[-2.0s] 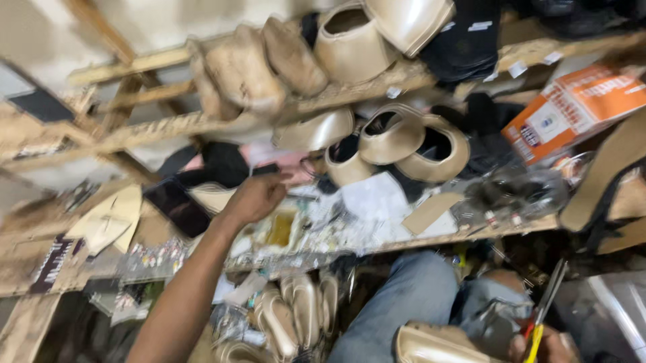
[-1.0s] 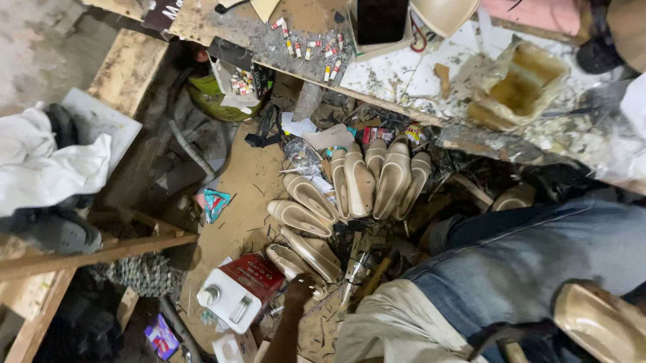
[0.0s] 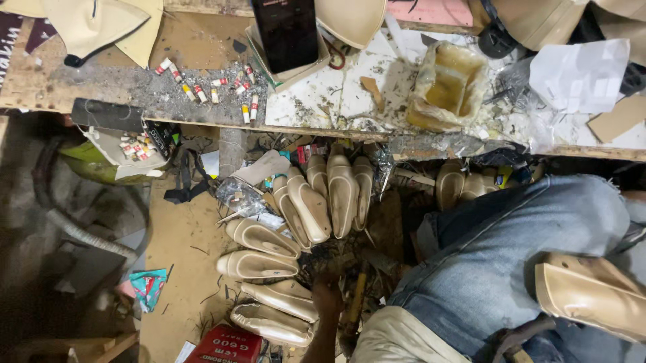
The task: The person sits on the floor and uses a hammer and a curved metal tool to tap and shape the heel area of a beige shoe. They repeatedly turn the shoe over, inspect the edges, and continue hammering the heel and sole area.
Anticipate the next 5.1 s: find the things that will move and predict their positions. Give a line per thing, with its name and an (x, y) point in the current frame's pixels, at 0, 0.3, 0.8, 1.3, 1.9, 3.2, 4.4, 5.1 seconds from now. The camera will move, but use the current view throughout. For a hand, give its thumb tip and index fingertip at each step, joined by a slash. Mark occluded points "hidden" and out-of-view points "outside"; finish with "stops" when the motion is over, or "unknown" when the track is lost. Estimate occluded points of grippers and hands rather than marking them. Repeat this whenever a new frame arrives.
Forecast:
red and yellow scissors: hidden (643, 331) (503, 342) (501, 331) (500, 340) (582, 162) (600, 121) (600, 121)
beige shoe on a last: (591, 292) (591, 292) (591, 292) (591, 292) (591, 292) hidden (614, 295) (608, 292)
tan cardboard strip: (618, 118) (618, 118) (618, 118) (618, 118) (618, 118) (565, 124) (606, 274) (561, 266)
dark metal lasting pliers: hidden hidden hidden (526, 317) outside hidden (541, 121) (541, 121)
left hand: (343, 262)/(332, 247) (343, 238)/(342, 225) (502, 321)/(504, 309) (507, 295)/(505, 263) (510, 264)/(508, 276) (602, 71)/(619, 77) (576, 260)/(583, 232) (632, 223)/(627, 201)

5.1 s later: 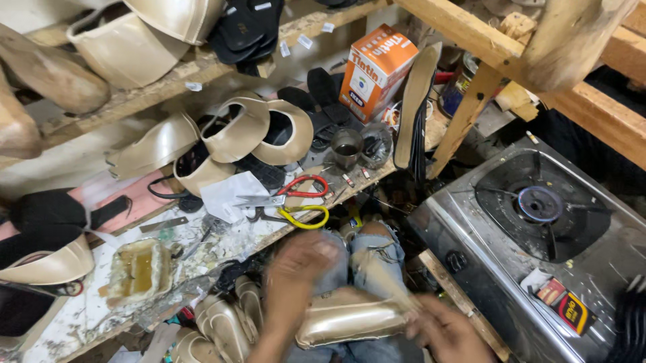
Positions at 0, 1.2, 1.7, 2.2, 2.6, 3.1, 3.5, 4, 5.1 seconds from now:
beige shoe on a last: (348, 319) (350, 290) (342, 303) (360, 308) (316, 274) (292, 289) outside outside hidden
tan cardboard strip: (386, 282) (351, 300) (341, 315) hidden hidden hidden hidden hidden hidden
left hand: (330, 261)/(328, 243) (328, 291)/(320, 273) (300, 302)/(294, 284) (256, 291)/(254, 280) (293, 308)/(307, 302) (302, 347)/(286, 282) outside outside outside
right hand: (419, 310)/(409, 295) (373, 304)/(384, 275) (383, 312)/(405, 264) (290, 328)/(303, 281) outside/(347, 290) (340, 334)/(335, 292) (392, 285)/(392, 279) (378, 303)/(374, 292) (378, 251)/(378, 239)

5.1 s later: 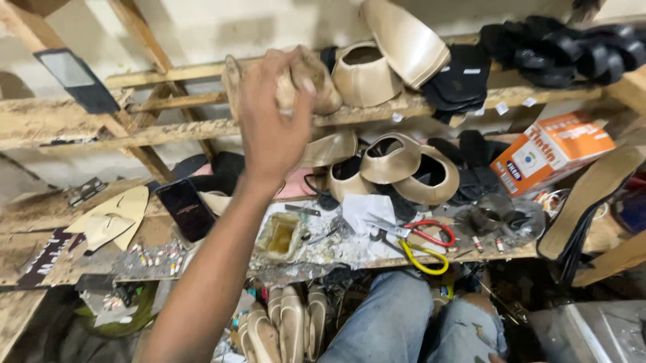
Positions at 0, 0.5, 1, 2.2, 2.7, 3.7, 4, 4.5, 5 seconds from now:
wooden shoe last with insole: hidden hidden outside hidden (467, 264) outside outside outside (430, 355)
left hand: (304, 93)/(293, 59) (277, 118)/(258, 75) unknown
right hand: (486, 336)/(487, 323) (565, 296)/(572, 282) (524, 184)/(527, 174) (456, 257)/(457, 240) (455, 291)/(448, 258) outside outside (512, 361)/(509, 347) (490, 340)/(494, 332)

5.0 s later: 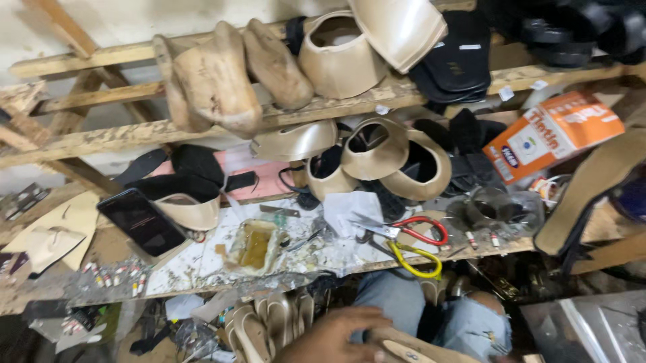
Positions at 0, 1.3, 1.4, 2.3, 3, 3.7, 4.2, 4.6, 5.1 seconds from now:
wooden shoe last with insole: (419, 349) (407, 347) (407, 347) (407, 347) outside outside stops
beige shoe upper: (190, 213) (219, 166) (234, 171) (473, 293) outside outside outside (465, 336) outside
left hand: (376, 349)/(382, 315) (220, 167)/(205, 163) (228, 176)/(216, 180) (376, 256)/(364, 216) (401, 352)/(416, 330) (450, 333)/(452, 306) outside (402, 298)/(412, 277) outside/(395, 323)
right hand: (480, 332)/(483, 321) (440, 316)/(444, 294) (434, 319)/(436, 297) outside/(485, 356) outside outside outside outside outside

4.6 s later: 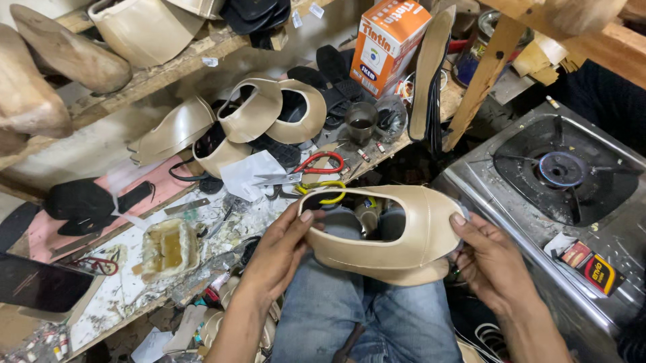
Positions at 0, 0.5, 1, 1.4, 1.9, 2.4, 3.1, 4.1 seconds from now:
wooden shoe last with insole: (414, 272) (414, 272) (414, 272) (377, 277) (379, 277) (389, 281) (290, 240) (266, 248)
beige shoe upper: (384, 232) (395, 269) (401, 278) (393, 278) (399, 275) (413, 279) (299, 246) (280, 253)
dark metal lasting pliers: (288, 195) (288, 195) (288, 195) (288, 195) (288, 195) (288, 195) (288, 195) (262, 172)
left hand: (307, 221)/(317, 203) (331, 275)/(322, 247) (333, 284)/(322, 263) (329, 295)/(317, 269) (334, 282)/(322, 263) (332, 276)/(325, 257) (307, 249)/(294, 224) (275, 245)/(258, 227)
right hand: (461, 219)/(448, 215) (456, 276)/(455, 268) (465, 288)/(468, 282) (472, 285)/(467, 281) (470, 279)/(470, 280) (481, 281)/(478, 285) (350, 218)/(347, 195) (277, 188)/(273, 173)

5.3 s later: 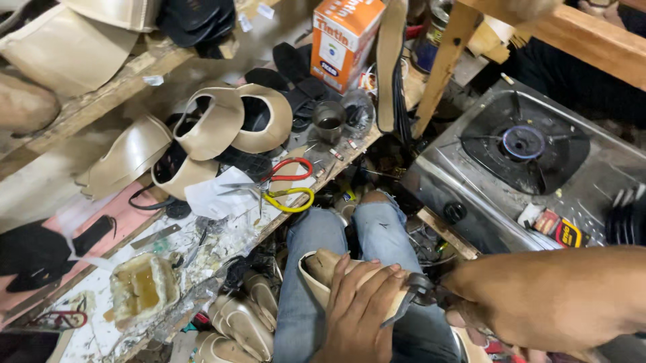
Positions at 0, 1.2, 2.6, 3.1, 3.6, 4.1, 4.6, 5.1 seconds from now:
wooden shoe last with insole: (338, 277) (298, 252) (286, 277) (284, 282) (287, 278) (283, 269) (354, 226) (361, 237)
beige shoe upper: (353, 285) (297, 247) (286, 269) (279, 271) (284, 267) (279, 258) (359, 219) (366, 229)
dark metal lasting pliers: (429, 292) (330, 259) (297, 260) (315, 230) (322, 215) (326, 261) (355, 354) hidden
wooden-handled hammer: (347, 347) (347, 347) (347, 347) (347, 347) (347, 347) (347, 347) (347, 347) (351, 313)
left hand: (391, 304)/(395, 269) (299, 260)/(288, 223) (273, 251)/(284, 230) (272, 256)/(280, 233) (269, 249)/(278, 229) (258, 245)/(257, 231) (346, 182)/(338, 169) (367, 192)/(366, 183)
right hand: (469, 320)/(464, 327) (366, 278)/(348, 263) (324, 288)/(318, 276) (293, 261)/(304, 244) (287, 246)/(302, 227) (325, 285)/(323, 252) outside/(358, 343) (375, 332)/(361, 315)

